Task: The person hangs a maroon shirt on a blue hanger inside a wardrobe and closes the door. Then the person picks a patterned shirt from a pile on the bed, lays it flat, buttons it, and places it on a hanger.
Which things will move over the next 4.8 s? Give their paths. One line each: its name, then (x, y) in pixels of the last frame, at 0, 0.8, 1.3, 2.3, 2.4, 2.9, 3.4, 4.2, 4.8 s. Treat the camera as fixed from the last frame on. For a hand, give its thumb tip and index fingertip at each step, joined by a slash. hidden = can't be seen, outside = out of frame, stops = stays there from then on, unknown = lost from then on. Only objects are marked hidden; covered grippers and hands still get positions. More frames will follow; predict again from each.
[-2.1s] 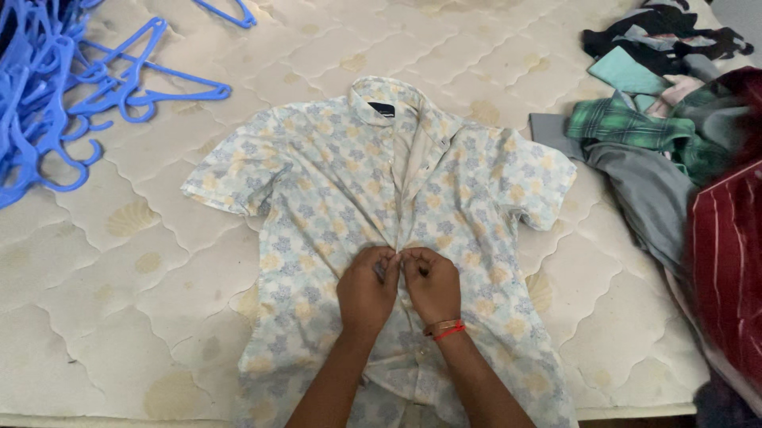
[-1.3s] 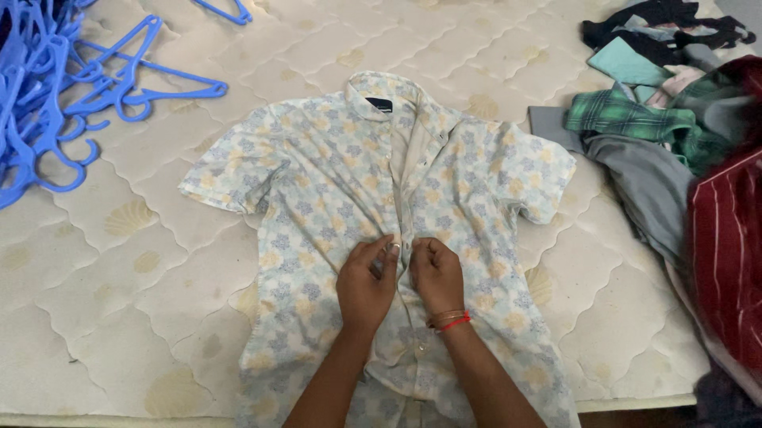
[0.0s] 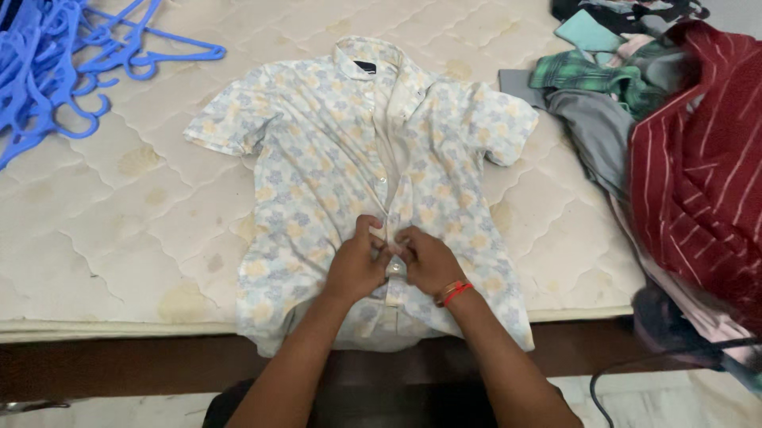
pale floral short-sleeved shirt: (379, 196) (374, 208) (385, 215) (378, 218) (381, 220) (388, 216) (390, 218) (389, 224) (392, 229)
left hand: (392, 250)/(380, 226) (367, 324)/(364, 314) (359, 337)/(351, 331) (247, 268)/(227, 258) (291, 260)/(280, 245) (388, 249)/(386, 249) (406, 245)/(401, 241) (404, 247)/(407, 248) (406, 245)/(409, 254)
right hand: (397, 249)/(400, 240) (400, 319)/(411, 309) (420, 357)/(429, 354) (482, 275)/(511, 274) (478, 264)/(508, 262) (502, 277)/(543, 241) (414, 260)/(417, 243) (416, 246)/(417, 249) (415, 243)/(417, 246)

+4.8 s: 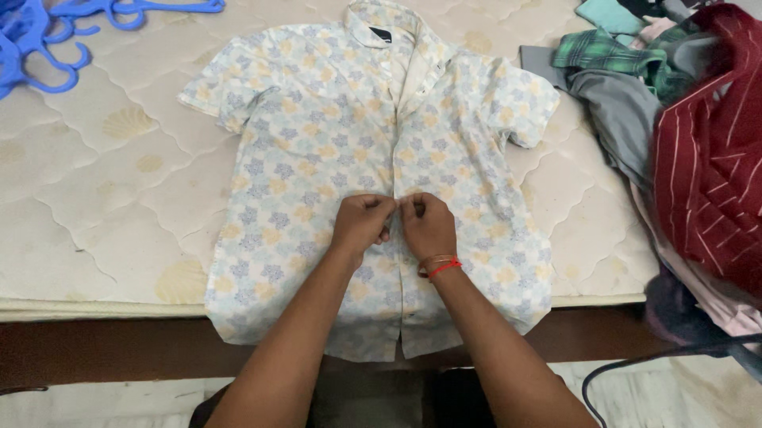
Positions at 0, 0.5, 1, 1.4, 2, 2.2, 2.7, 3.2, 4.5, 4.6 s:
pale floral short-sleeved shirt: (381, 184) (383, 183) (394, 182) (399, 179) (400, 182) (399, 182) (398, 182) (397, 182) stops
left hand: (396, 201)/(399, 210) (403, 204)/(401, 202) (405, 198)/(404, 200) (432, 249)/(415, 254) (409, 222)/(405, 216) (408, 221)/(401, 217) (407, 222)/(398, 219) (405, 221)/(392, 218) (395, 212)/(393, 220) (380, 195)/(380, 200)
right hand: (405, 199)/(407, 202) (413, 195)/(406, 209) (439, 194)/(430, 207) (459, 191)/(448, 202) (437, 195)/(438, 222) (419, 227)/(418, 238) (417, 228)/(419, 240) (416, 228)/(415, 240) (450, 188)/(443, 205) (453, 184)/(448, 201)

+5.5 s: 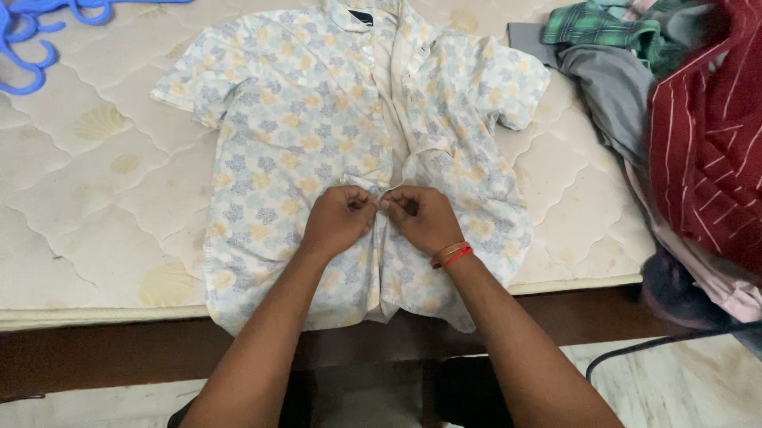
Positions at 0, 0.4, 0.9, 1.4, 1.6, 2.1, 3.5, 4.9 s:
left hand: (377, 204)/(373, 207) (382, 201)/(380, 205) (389, 214)/(380, 217) (378, 205)/(375, 205) (379, 205)/(378, 206) (381, 197)/(382, 205) (378, 203)/(375, 222) (387, 205)/(383, 207)
right hand: (385, 205)/(386, 203) (385, 207)/(388, 210) (394, 206)/(390, 209) (395, 203)/(392, 208) (394, 204)/(390, 207) (388, 214)/(391, 203) stops

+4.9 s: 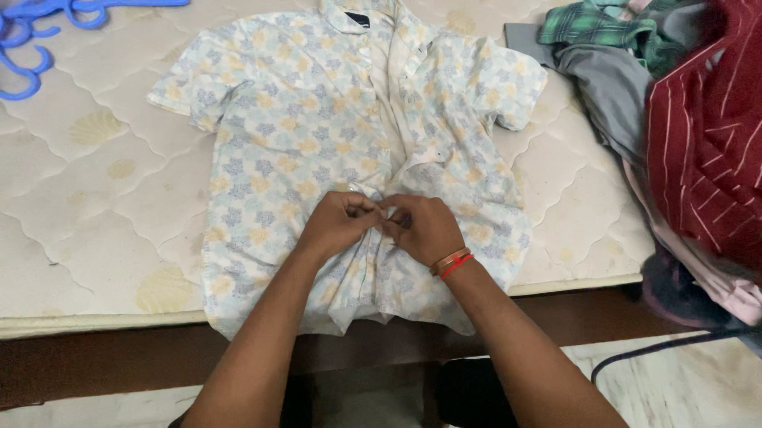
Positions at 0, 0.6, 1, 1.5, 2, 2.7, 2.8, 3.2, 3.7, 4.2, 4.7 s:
pale floral short-sleeved shirt: (363, 172) (382, 165) (382, 167) (375, 181) (369, 185) (369, 211) (366, 210) (360, 211) (355, 213) (359, 225) (360, 259)
left hand: (382, 214)/(378, 216) (326, 163)/(323, 169) (178, 158)/(139, 154) (336, 231)/(309, 222) (310, 251)/(294, 232) (313, 251)/(284, 260) (289, 220)/(262, 226) (241, 200)/(211, 186) (218, 235)/(196, 199) (277, 218)/(241, 206) (302, 213)/(280, 195)
right hand: (381, 228)/(381, 205) (486, 181)/(499, 180) (638, 201)/(655, 193) (466, 250)/(469, 215) (483, 228)/(474, 228) (452, 252)/(478, 266) (459, 219)/(477, 228) (465, 199)/(483, 186) (499, 196)/(500, 191) (447, 175)/(467, 179) (418, 183)/(423, 176)

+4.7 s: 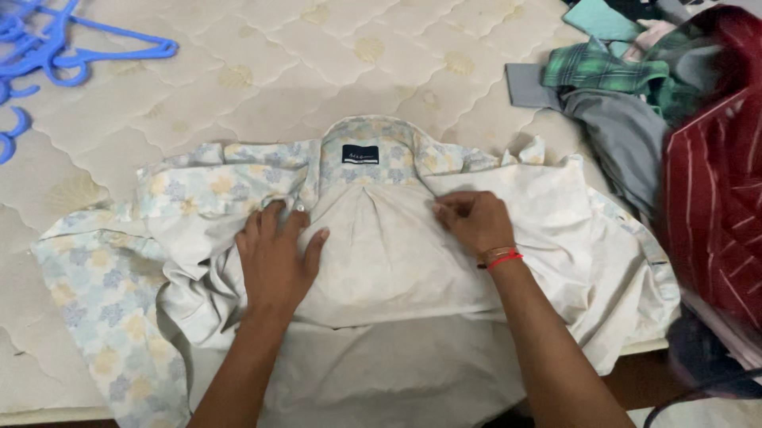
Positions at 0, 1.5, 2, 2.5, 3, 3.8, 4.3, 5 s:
pale floral short-sleeved shirt: (371, 279) (354, 261) (367, 253) (375, 264) (375, 264) (397, 255) (411, 251) (413, 250)
blue plastic hanger: hidden outside (10, 185) (84, 191) (237, 183) (430, 159) (399, 155) (412, 142)
left hand: (322, 230)/(303, 211) (35, 232)/outside (53, 244)/(14, 244) (135, 208)/(138, 225) (304, 214)/(298, 223) (294, 205)/(273, 183) (265, 186)/(247, 163) (307, 195)/(299, 167)
right hand: (437, 211)/(443, 204) (364, 230)/(360, 226) (361, 233)/(353, 226) (351, 240)/(345, 231) (316, 288)/(302, 210) (570, 139)/(518, 161) (487, 178)/(481, 173) (482, 175)/(465, 174)

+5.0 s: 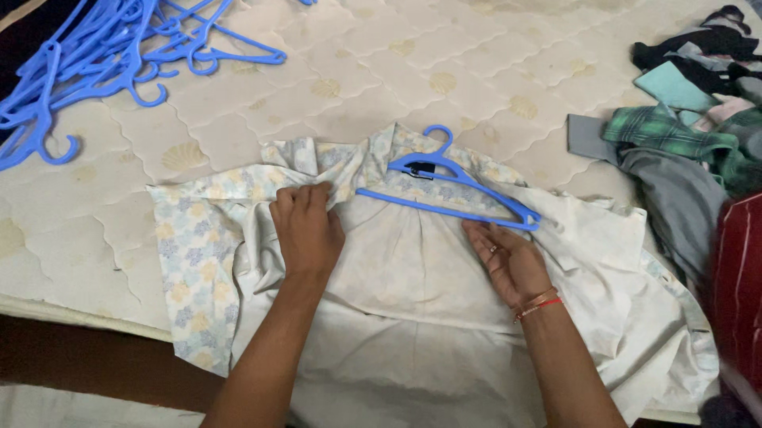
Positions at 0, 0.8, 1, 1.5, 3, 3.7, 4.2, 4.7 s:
pale floral short-sleeved shirt: (417, 283) (412, 283) (402, 281) (394, 281) (401, 282) (412, 286) (423, 292) (428, 289)
left hand: (332, 213)/(330, 186) (362, 226)/(366, 209) (369, 231)/(371, 213) (412, 245)/(418, 232) (431, 248)/(427, 238) (289, 187)/(278, 162) (285, 221)/(273, 216) (190, 182)/(172, 184)
right hand: (498, 228)/(482, 224) (587, 217)/(596, 221) (499, 245)/(493, 254) (472, 234)/(476, 225) (614, 271)/(648, 270) (412, 250)/(420, 224) (403, 248)/(424, 217) (403, 249)/(425, 219)

